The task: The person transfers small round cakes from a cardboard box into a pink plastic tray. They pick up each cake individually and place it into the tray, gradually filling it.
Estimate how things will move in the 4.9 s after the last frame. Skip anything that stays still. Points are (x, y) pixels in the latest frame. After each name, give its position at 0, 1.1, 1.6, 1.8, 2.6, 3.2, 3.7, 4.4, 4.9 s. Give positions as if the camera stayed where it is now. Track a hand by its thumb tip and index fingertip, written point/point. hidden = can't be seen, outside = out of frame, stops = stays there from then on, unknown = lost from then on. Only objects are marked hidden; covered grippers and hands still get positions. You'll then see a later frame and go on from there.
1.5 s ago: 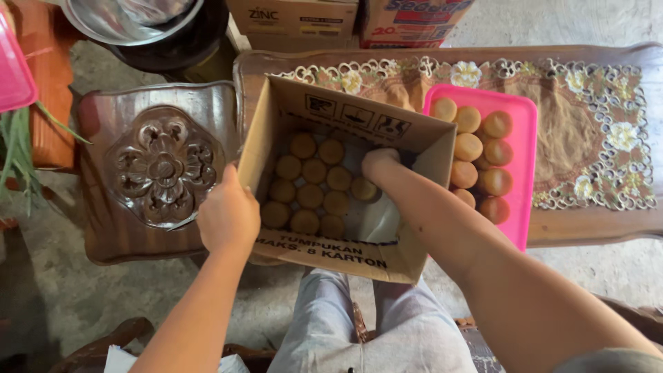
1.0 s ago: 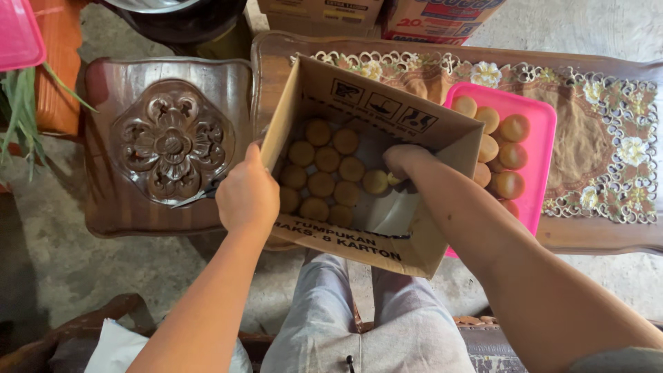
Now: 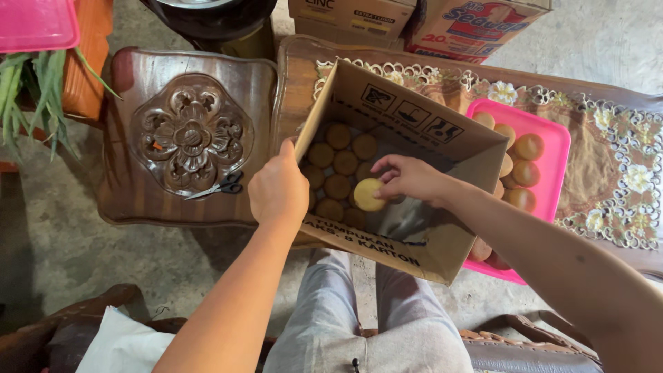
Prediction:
open cardboard box: (392, 174) (376, 170) (367, 175) (368, 181) (376, 181) (377, 180) (376, 180) (379, 177) (379, 176)
small round yellow cake: (369, 194) (535, 148) (521, 137) (506, 136) (502, 139) stops
left hand: (291, 173)/(289, 145) (291, 165)/(276, 144) stops
right hand: (380, 196)/(376, 175) (550, 154)/(554, 147) (528, 143)/(535, 140) (516, 139)/(523, 137) (511, 139)/(515, 137) (510, 135)/(515, 134) (543, 114)/(554, 103) (372, 168)/(371, 158) (385, 195)/(389, 192)

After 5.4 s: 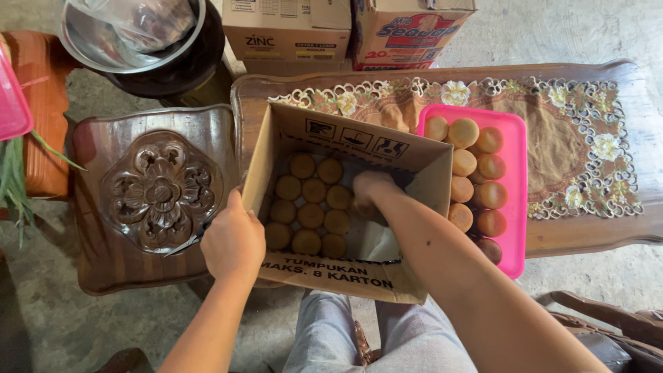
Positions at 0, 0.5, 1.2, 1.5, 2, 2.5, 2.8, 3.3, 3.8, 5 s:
small round yellow cake: (359, 199) (356, 185) (520, 148) (518, 138) (498, 132) stops
right hand: (362, 209)/(366, 200) (363, 196)/(366, 176) (533, 153)/(527, 152) (522, 138)/(519, 144) (501, 131)/(500, 141) (500, 130)/(494, 142) (500, 130)/(496, 135) (498, 128)/(491, 140) (475, 150)/(478, 141) (337, 179)/(340, 172)

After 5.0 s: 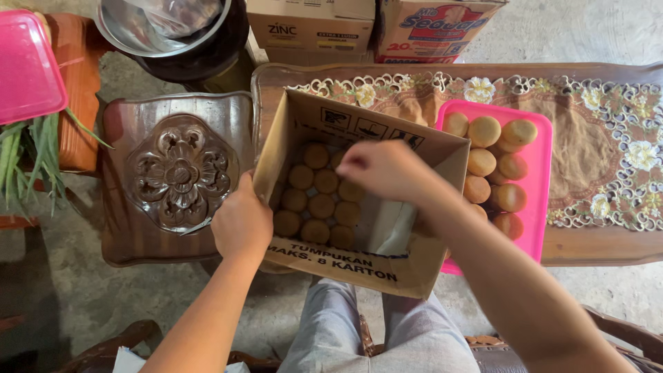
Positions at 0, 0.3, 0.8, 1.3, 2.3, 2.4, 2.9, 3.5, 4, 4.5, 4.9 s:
small round yellow cake: (351, 191) (351, 191) (347, 191) (363, 164) (457, 127) stops
right hand: (345, 172)/(349, 166) (358, 185)/(361, 184) (355, 189)/(359, 185) (373, 175)/(379, 152) (461, 126)/(469, 126) (461, 124)/(465, 127) (461, 126)/(477, 128) (487, 102)/(493, 103) (326, 197)/(332, 189) (326, 228)/(322, 223) (313, 241)/(314, 220)

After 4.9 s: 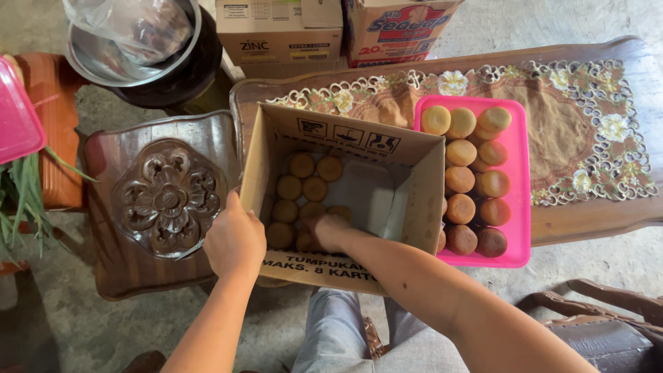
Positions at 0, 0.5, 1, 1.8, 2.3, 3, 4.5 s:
small round yellow cake: (307, 241) (314, 196) (506, 143) (442, 148) (441, 149) stops
small round yellow cake: (340, 213) (340, 213) (340, 213) (340, 213) (340, 213) (340, 213) (319, 183)
right hand: (306, 249)/(306, 227) (308, 208)/(312, 181) (516, 139)/(515, 139) (433, 149)/(437, 146) (436, 150)/(447, 148) (338, 218)/(342, 214) (320, 191)/(329, 171)

